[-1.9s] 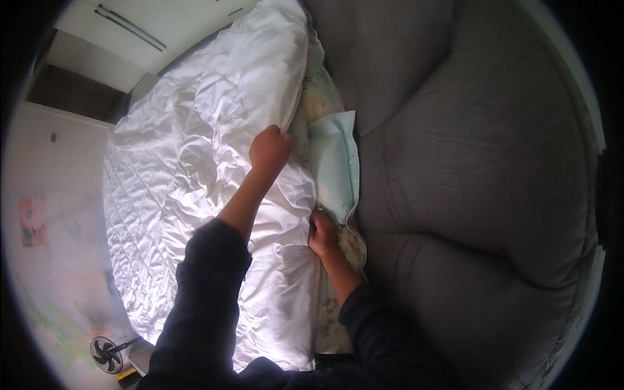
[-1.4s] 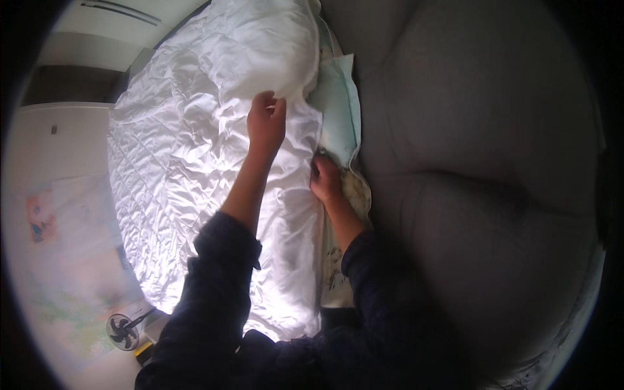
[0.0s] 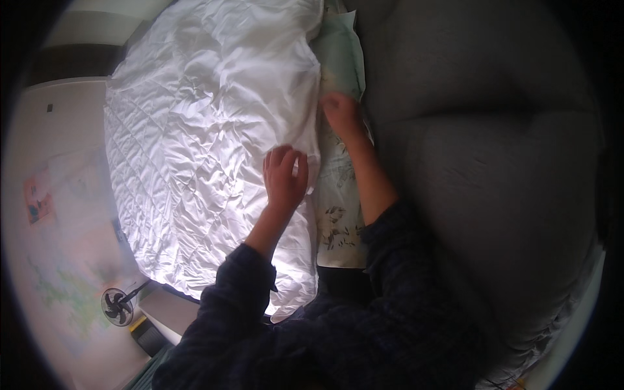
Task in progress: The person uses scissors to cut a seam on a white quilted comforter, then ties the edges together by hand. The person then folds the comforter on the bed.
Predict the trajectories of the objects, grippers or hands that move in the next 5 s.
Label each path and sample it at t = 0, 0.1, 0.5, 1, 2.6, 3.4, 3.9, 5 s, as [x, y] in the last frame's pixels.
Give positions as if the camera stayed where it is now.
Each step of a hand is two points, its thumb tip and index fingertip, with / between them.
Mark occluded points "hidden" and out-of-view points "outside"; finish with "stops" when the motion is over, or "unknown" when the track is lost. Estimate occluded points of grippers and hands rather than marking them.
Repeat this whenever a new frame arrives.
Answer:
white quilted comforter: [215, 146] [217, 146] [218, 149] [213, 159] [211, 176] [215, 146] [221, 141] [244, 134]
black-handled scissors: hidden hidden hidden hidden hidden [319, 185] [344, 141] [332, 114]
left hand: [303, 158]/[300, 154] [307, 137]/[306, 131] [315, 222]/[305, 218] [292, 209]/[285, 208] [304, 102]/[305, 101] [310, 105]/[313, 111] [328, 118]/[330, 119] [310, 101]/[312, 98]
right hand: [322, 101]/[322, 100] [320, 104]/[324, 102] [323, 86]/[327, 93] [322, 99]/[327, 98] [312, 285]/[310, 282] [326, 157]/[332, 132] [353, 118]/[344, 115] [329, 110]/[324, 97]

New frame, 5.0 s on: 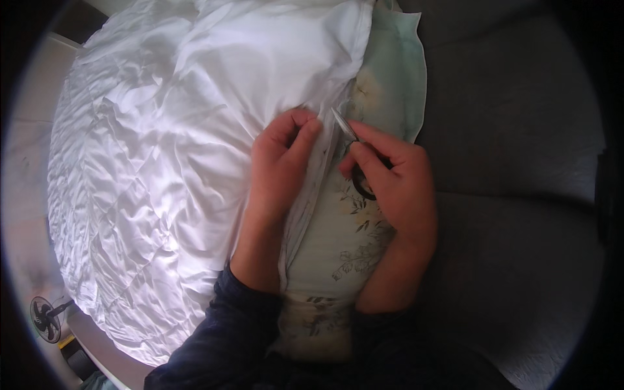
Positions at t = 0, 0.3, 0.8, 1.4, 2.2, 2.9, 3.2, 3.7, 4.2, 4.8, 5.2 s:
white quilted comforter: [180, 161] [176, 178] [184, 173] [180, 175] [179, 180] [176, 180] [179, 182] [182, 182] stops
black-handled scissors: [357, 156] [353, 160] [346, 166] [336, 157] [341, 173] [333, 152] [337, 172] [336, 174] [329, 167] [331, 171] [324, 171]
left hand: [315, 122]/[318, 118] [313, 121]/[323, 109] [315, 129]/[327, 115] [307, 123]/[308, 108] [306, 132]/[326, 110] [307, 129]/[316, 114] [310, 137]/[320, 123] [311, 142]/[322, 127] [308, 143]/[316, 124] stops
right hand: [355, 147]/[346, 122] [348, 148]/[339, 126] [342, 150]/[330, 129] [334, 149]/[320, 126] [336, 162]/[321, 137] [332, 146]/[328, 128] [332, 152]/[320, 142] [334, 147]/[320, 144] [328, 146]/[321, 136] stops

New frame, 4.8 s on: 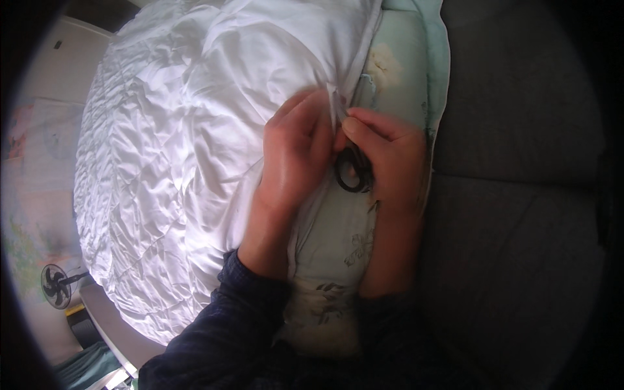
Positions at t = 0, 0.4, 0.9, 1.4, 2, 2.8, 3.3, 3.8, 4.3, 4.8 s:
white quilted comforter: [197, 146] [199, 148] [198, 148] [198, 152] [201, 150] [203, 153] [206, 155] [207, 159] [203, 150] [198, 145]
black-handled scissors: [351, 148] [344, 148] [351, 150] [361, 156] [363, 158] [346, 154] [355, 158] [361, 159] [362, 149] [369, 160]
left hand: [326, 120]/[337, 100] [326, 119]/[334, 101] [326, 119]/[336, 108] [327, 126]/[337, 107] [329, 125]/[334, 104] [329, 127]/[333, 117] [330, 129]/[333, 118] [326, 129]/[333, 112] [337, 122]/[332, 99] [322, 122]/[327, 106]
right hand: [349, 122]/[339, 118] [348, 120]/[340, 114] [348, 123]/[337, 118] [355, 124]/[338, 127] [357, 124]/[338, 133] [349, 122]/[339, 119] [350, 123]/[331, 129] [356, 120]/[335, 129] [363, 122]/[360, 111] [361, 142]/[363, 125]

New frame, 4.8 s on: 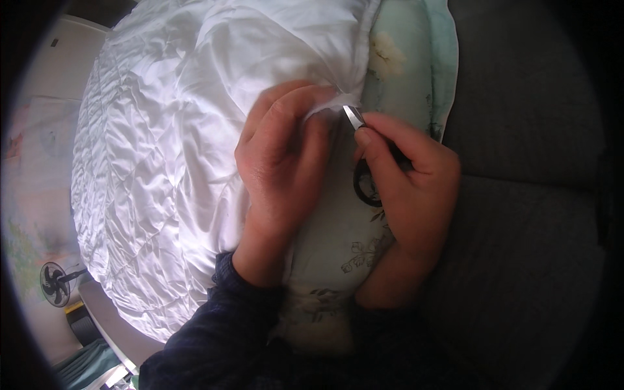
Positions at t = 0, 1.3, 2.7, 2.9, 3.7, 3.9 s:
white quilted comforter: [187, 141] [187, 144] [190, 147] [194, 145] [179, 142] [171, 144]
black-handled scissors: [369, 156] [370, 167] [368, 169] [366, 169] [354, 156] [354, 155]
left hand: [318, 115]/[324, 98] [282, 110]/[305, 91] [304, 106]/[314, 88] [310, 107]/[312, 90] [323, 123]/[306, 87] [310, 123]/[316, 86]
right hand: [361, 137]/[363, 118] [362, 147]/[356, 133] [360, 152]/[357, 134] [361, 153]/[355, 135] [352, 140]/[357, 121] [347, 145]/[352, 121]

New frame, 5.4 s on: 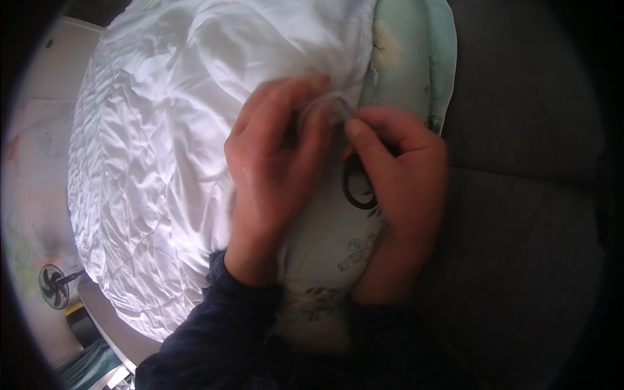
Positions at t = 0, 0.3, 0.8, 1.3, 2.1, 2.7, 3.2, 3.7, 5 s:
white quilted comforter: [185, 138] [183, 141] [166, 149] [154, 154] [169, 152] [174, 153] [179, 152] stops
black-handled scissors: [357, 164] [370, 181] [424, 115] stops
light blue fabric strip: [375, 74] [375, 74] [375, 74] [378, 92] [331, 100] [341, 102] [351, 100] [356, 111] hidden
left hand: [328, 108]/[324, 87] [304, 102]/[303, 86] [299, 100]/[307, 94] [274, 105]/[292, 84] [312, 111]/[314, 96] [292, 112]/[312, 91] [312, 109]/[320, 93] [310, 101]/[326, 93] [301, 94]/[319, 80]
right hand: [352, 125]/[350, 118] [360, 157]/[362, 152] [394, 117]/[386, 90] [384, 105]/[385, 90] [338, 116]/[344, 105] [339, 113]/[340, 107] [342, 106]/[339, 93] [338, 117]/[342, 101] [355, 139]/[357, 127]

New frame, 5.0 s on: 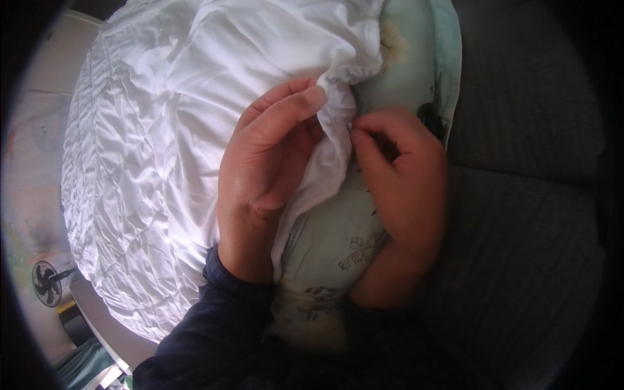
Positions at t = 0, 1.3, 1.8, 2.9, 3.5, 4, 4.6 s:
white quilted comforter: [183, 138] [194, 132] [198, 133] [178, 133] [170, 135] [170, 141] [174, 141]
black-handled scissors: [430, 113] [430, 113] [430, 113] [430, 113] [482, 131] [417, 138] [381, 148]
light blue fabric strip: hidden [359, 150] hidden [337, 118] [332, 114] [344, 116] [344, 122]
left hand: [310, 88]/[328, 75] [344, 113]/[343, 94] [332, 114]/[341, 97] [304, 92]/[312, 84] [296, 88]/[306, 77] [302, 86]/[312, 77] [304, 89]/[310, 76]
right hand: [360, 136]/[362, 124] [360, 114]/[361, 100] [356, 114]/[357, 107] [425, 140]/[447, 106] [467, 138]/[486, 113] [399, 141]/[399, 106] [394, 148]/[373, 112]

